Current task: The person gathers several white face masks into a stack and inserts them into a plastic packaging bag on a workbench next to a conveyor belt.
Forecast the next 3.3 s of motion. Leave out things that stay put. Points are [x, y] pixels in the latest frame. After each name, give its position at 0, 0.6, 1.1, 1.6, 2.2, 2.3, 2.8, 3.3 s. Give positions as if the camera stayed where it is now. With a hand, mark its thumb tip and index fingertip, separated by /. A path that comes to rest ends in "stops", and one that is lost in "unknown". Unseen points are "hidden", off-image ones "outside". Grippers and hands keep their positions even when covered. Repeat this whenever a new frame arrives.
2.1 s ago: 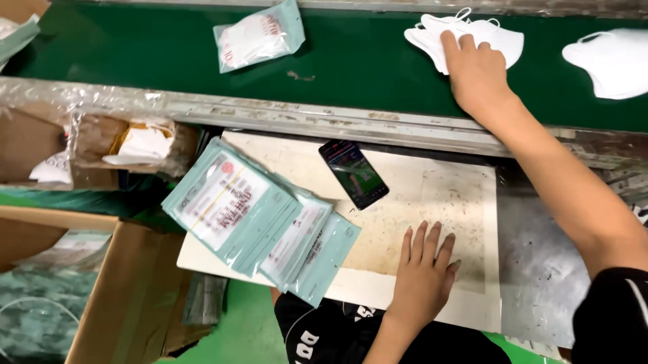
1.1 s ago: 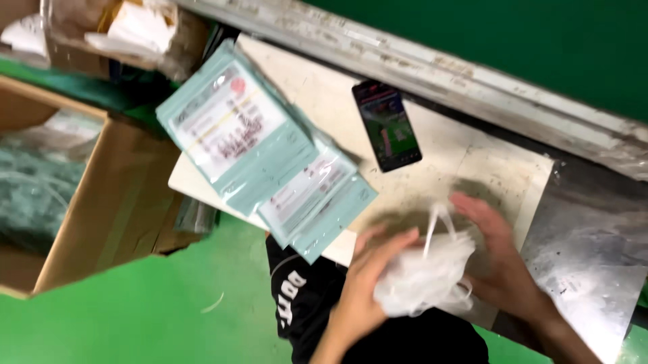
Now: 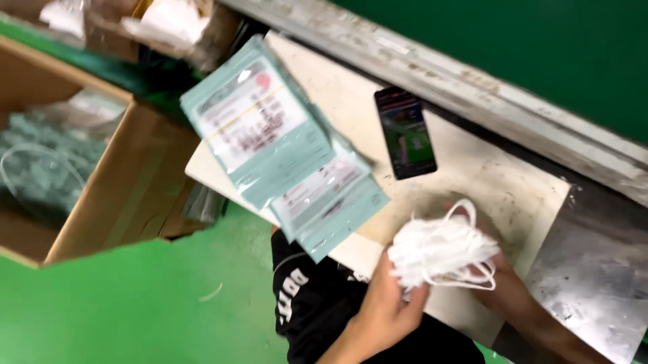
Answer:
stack of white face masks: [440, 253] [435, 223] [414, 256] [450, 256] [413, 276] [402, 281] [381, 280] [428, 315]
teal plastic mask bag: hidden [326, 195] [324, 191] [339, 239] [349, 262] [354, 248] [394, 282] [422, 315]
left hand: [430, 278]/[429, 245] [339, 233]/[336, 203] [339, 220]/[334, 203] [367, 287]/[371, 256] [403, 293]/[402, 279] [411, 299]/[411, 286] [430, 322]/[431, 319] [403, 330]/[404, 308]
right hand: [447, 267]/[451, 227] [444, 241]/[442, 217] [428, 275]/[416, 249] [449, 280]/[446, 253] [413, 274]/[418, 238] [412, 287]/[412, 243] [399, 293]/[401, 269] [439, 316]/[424, 293]

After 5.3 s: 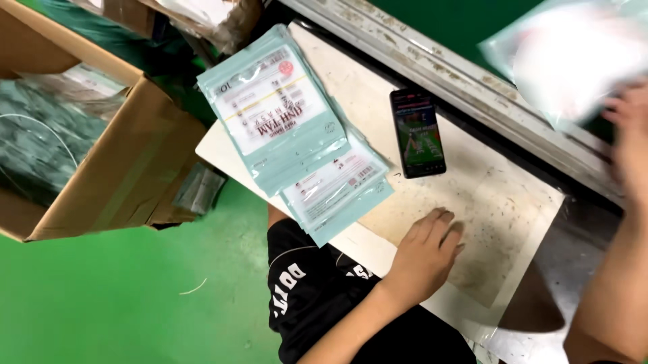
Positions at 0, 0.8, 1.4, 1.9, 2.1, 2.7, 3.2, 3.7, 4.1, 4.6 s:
stack of white face masks: [572, 56] [592, 34] [592, 34] [592, 34] [592, 34] [592, 34] [592, 34] [592, 34] hidden hidden
teal plastic mask bag: [569, 56] [602, 36] stops
stack of white face masks: outside outside outside outside outside outside [642, 38] [539, 109] [439, 229] [436, 219]
left hand: [460, 248]/[460, 224] [458, 248]/[462, 226] [464, 247]/[470, 224] [465, 247]/[472, 225] [466, 247]/[474, 225] [466, 248]/[472, 225] [466, 247]/[471, 225] [452, 253]/[454, 226] [404, 243]/[396, 218] [427, 255]/[405, 217]
right hand: [626, 106]/[624, 90] [581, 118]/[585, 108] [575, 117]/[576, 114] [578, 120]/[575, 116] [577, 124]/[574, 116] [566, 97]/[647, 32] [598, 68]/[621, 30] [540, 169]/[546, 131] [448, 245]/[476, 197] [425, 258]/[458, 183]

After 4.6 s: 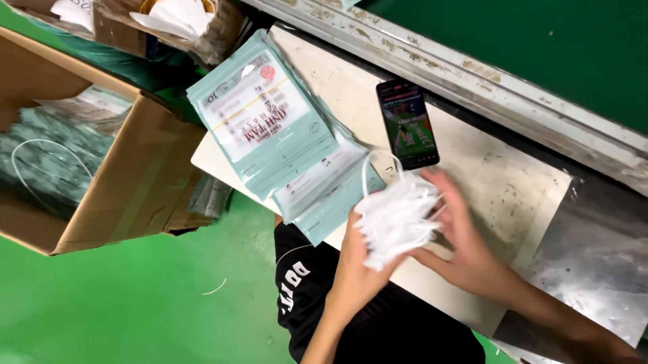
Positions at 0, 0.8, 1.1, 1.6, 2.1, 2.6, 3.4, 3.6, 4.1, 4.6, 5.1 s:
stack of white face masks: [399, 217] [404, 251] [404, 257] [395, 232] [462, 177] [410, 233] [426, 274] [414, 275] [377, 270] [347, 252] [426, 305]
teal plastic mask bag: hidden hidden hidden hidden [333, 191] [322, 191] [319, 247] [321, 244] [364, 256] [369, 262] [417, 301]
left hand: [408, 251]/[386, 212] [391, 261]/[376, 215] [393, 263]/[368, 218] [396, 260]/[366, 213] [358, 230]/[355, 199] [335, 227]/[333, 196] [381, 272]/[372, 247] [385, 268]/[377, 247] [414, 294]/[417, 269] [414, 292]/[413, 277] [417, 317]/[407, 286]
right hand: [410, 253]/[441, 174] [405, 265]/[403, 210] [402, 265]/[406, 198] [405, 253]/[401, 220] [453, 196]/[452, 172] [421, 249]/[413, 230] [424, 276]/[418, 252] [412, 272]/[402, 260] [409, 267]/[398, 246] [403, 274]/[397, 256] [443, 289]/[430, 274]

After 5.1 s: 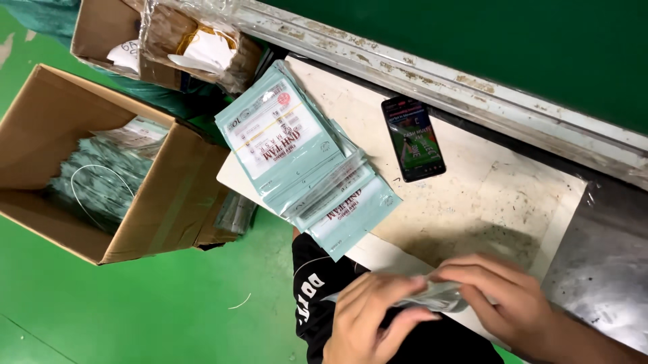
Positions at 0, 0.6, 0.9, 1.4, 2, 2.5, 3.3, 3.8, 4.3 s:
stack of white face masks: [430, 296] [462, 273] [451, 276] [462, 259] outside stops
teal plastic mask bag: [425, 295] [484, 287] [462, 294] [472, 257] outside stops
stack of white face masks: hidden hidden outside outside outside outside outside outside [402, 239]
left hand: [428, 311]/[414, 281] [522, 307]/[525, 302] [446, 300]/[440, 301] [401, 245]/[398, 236] [553, 230]/[547, 190] [559, 250]/[561, 211] [558, 246]/[562, 211] [553, 239]/[556, 207] [431, 243]/[421, 210]
right hand: [459, 286]/[444, 272] [524, 298]/[526, 278] [525, 273]/[514, 260] [564, 259]/[561, 240] outside outside [637, 52]/outside outside [462, 272]/[426, 222]

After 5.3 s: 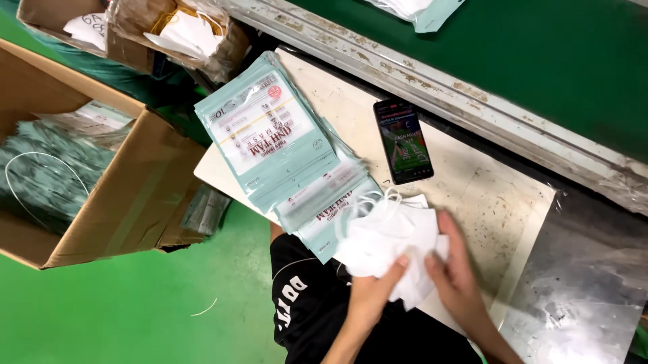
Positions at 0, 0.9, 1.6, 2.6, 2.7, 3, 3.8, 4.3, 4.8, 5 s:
stack of white face masks: [393, 246] [426, 264] [436, 263] [479, 181] [479, 183] [475, 187] [413, 293] [373, 286] [369, 305] [349, 296]
teal plastic mask bag: hidden hidden hidden [326, 207] [323, 208] [322, 208] [316, 239] [312, 271] [313, 290] [340, 286]
left hand: [401, 256]/[389, 232] [427, 284]/[397, 225] [413, 277]/[399, 217] [336, 241]/[331, 214] [335, 240]/[339, 210] [339, 240]/[336, 216] [354, 311]/[352, 277] [365, 294]/[360, 281] [376, 306]/[371, 293] [391, 313]/[388, 298]
right hand: [426, 257]/[445, 216] [435, 275]/[436, 224] [442, 271]/[438, 237] [472, 190]/[482, 170] [470, 193]/[480, 172] [468, 195]/[476, 174] [423, 305]/[416, 270] [378, 292]/[368, 279] [379, 304]/[370, 264] [377, 309]/[367, 288]

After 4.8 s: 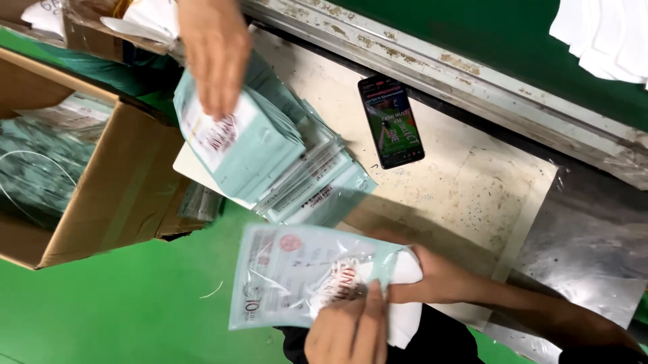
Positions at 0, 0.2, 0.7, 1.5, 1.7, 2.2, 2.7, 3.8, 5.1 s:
stack of white face masks: [375, 291] [355, 280] [347, 278] [395, 306] [384, 316] [363, 332] [390, 307] outside outside
teal plastic mask bag: [314, 278] [344, 271] [364, 282] [387, 313] [381, 321] [378, 332] [392, 298] outside outside
stack of white face masks: [602, 36] [602, 36] [602, 36] [602, 36] [602, 36] [602, 36] [602, 36] [602, 36] outside
left hand: [381, 294]/[375, 282] [396, 301]/[392, 286] [399, 309]/[393, 297] [416, 326]/[412, 329] [413, 337]/[408, 355] [335, 348]/[328, 350] [370, 356]/[343, 321] [413, 71]/[402, 37] [484, 16]/outside
right hand: [386, 288]/[376, 247] [384, 292]/[374, 271] [391, 301]/[376, 277] [436, 332]/[426, 311] [439, 342]/[425, 320] [414, 309]/[404, 301] [451, 287]/[444, 273] [629, 124]/[645, 118] [467, 81]/[494, 43]

